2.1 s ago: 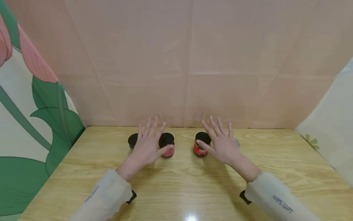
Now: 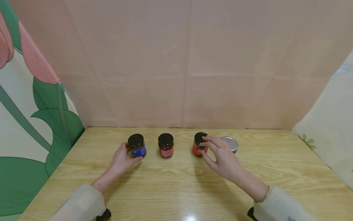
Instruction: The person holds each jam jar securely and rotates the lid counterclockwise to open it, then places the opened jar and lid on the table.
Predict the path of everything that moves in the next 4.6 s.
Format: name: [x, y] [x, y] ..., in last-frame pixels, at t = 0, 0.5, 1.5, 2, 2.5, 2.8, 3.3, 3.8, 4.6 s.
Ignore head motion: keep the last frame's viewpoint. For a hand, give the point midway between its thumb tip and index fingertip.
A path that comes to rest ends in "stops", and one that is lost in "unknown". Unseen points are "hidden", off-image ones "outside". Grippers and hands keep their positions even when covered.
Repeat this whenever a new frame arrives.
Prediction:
jam jar with blue label: [137, 149] [137, 148] [138, 151] [141, 159] [148, 162] [154, 164] [166, 166] [174, 168] [178, 171]
black lid with white inside: [136, 140] [136, 140] [137, 141] [140, 148] [148, 151] [155, 152] [171, 155] [183, 158] [188, 161]
left hand: [142, 151] [142, 152] [145, 153] [150, 158] [157, 162] [162, 165] [172, 169] [180, 172] [185, 176]
right hand: [208, 150] [209, 150] [209, 151] [207, 151] [207, 152] [206, 153] [197, 158] [192, 159] [192, 162]

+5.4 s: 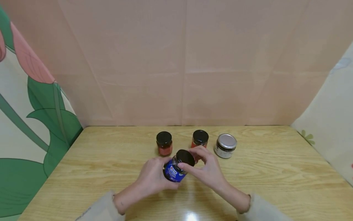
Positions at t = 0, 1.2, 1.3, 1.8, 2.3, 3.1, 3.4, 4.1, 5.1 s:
jam jar with blue label: [175, 169] [176, 169] [175, 169] [175, 168] [174, 167] [175, 167] [174, 167] [172, 166] [168, 162]
black lid with white inside: [185, 158] [185, 156] [185, 156] [184, 155] [182, 154] [184, 154] [183, 154] [181, 153] [184, 147]
left hand: [184, 174] [184, 174] [183, 173] [182, 173] [182, 172] [182, 170] [182, 171] [180, 170] [175, 167]
right hand: [189, 159] [191, 159] [191, 159] [191, 158] [188, 154] [189, 156] [188, 158] [186, 153] [189, 149]

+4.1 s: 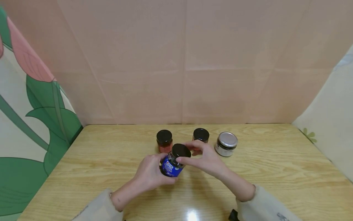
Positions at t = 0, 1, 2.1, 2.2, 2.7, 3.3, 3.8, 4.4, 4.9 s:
jam jar with blue label: [172, 165] [168, 161] [161, 157] [160, 157] [157, 155] [151, 152] [146, 149] [141, 146] [140, 145]
black lid with white inside: [181, 152] [184, 146] [183, 154] [182, 155] [180, 157] [175, 161] [168, 167] [159, 170] [154, 169]
left hand: [180, 169] [175, 166] [170, 163] [169, 163] [165, 160] [159, 156] [155, 154] [149, 151] [147, 150]
right hand: [187, 152] [190, 148] [187, 154] [187, 155] [185, 159] [181, 162] [173, 170] [165, 173] [160, 171]

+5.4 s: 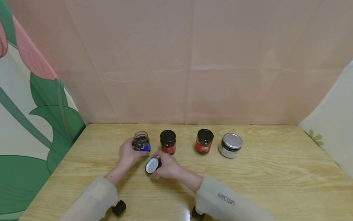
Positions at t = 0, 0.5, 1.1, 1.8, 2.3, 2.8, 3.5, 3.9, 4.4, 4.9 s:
black lid with white inside: [152, 166] [151, 166] [148, 169] [144, 171] [145, 171] stops
left hand: [149, 147] [148, 145] [148, 146] [149, 146] [149, 145] [146, 141] [147, 142] [150, 143] [157, 144] [165, 142]
right hand: [158, 168] [156, 169] [154, 172] [150, 174] [150, 174] [155, 171] [163, 167] [169, 165] [178, 161] [183, 158]

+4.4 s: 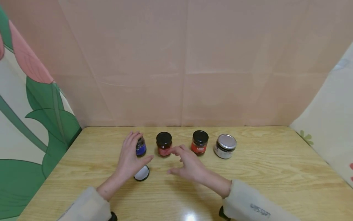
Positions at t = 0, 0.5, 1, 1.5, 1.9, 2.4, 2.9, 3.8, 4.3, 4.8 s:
left hand: [153, 145] [161, 144] [169, 141] [169, 142] [168, 143] [170, 147] [171, 149] [172, 149] [170, 149] [172, 151]
right hand: [174, 162] [179, 159] [183, 157] [184, 157] [185, 156] [186, 157] [186, 157] [185, 156] [187, 154] [187, 152]

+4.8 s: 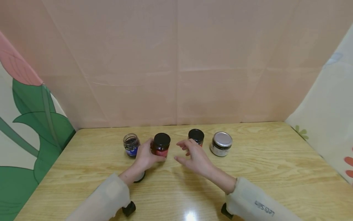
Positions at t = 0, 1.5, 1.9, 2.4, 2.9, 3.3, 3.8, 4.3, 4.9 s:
jam jar with pink label and black lid: [161, 145] [166, 152] [168, 153] [168, 155] stops
left hand: [168, 151] [172, 158] [174, 160] [173, 162] [173, 161] [173, 161] [175, 163] stops
right hand: [182, 151] [177, 146] [179, 146] [178, 149] [178, 149] [177, 145] [177, 149] stops

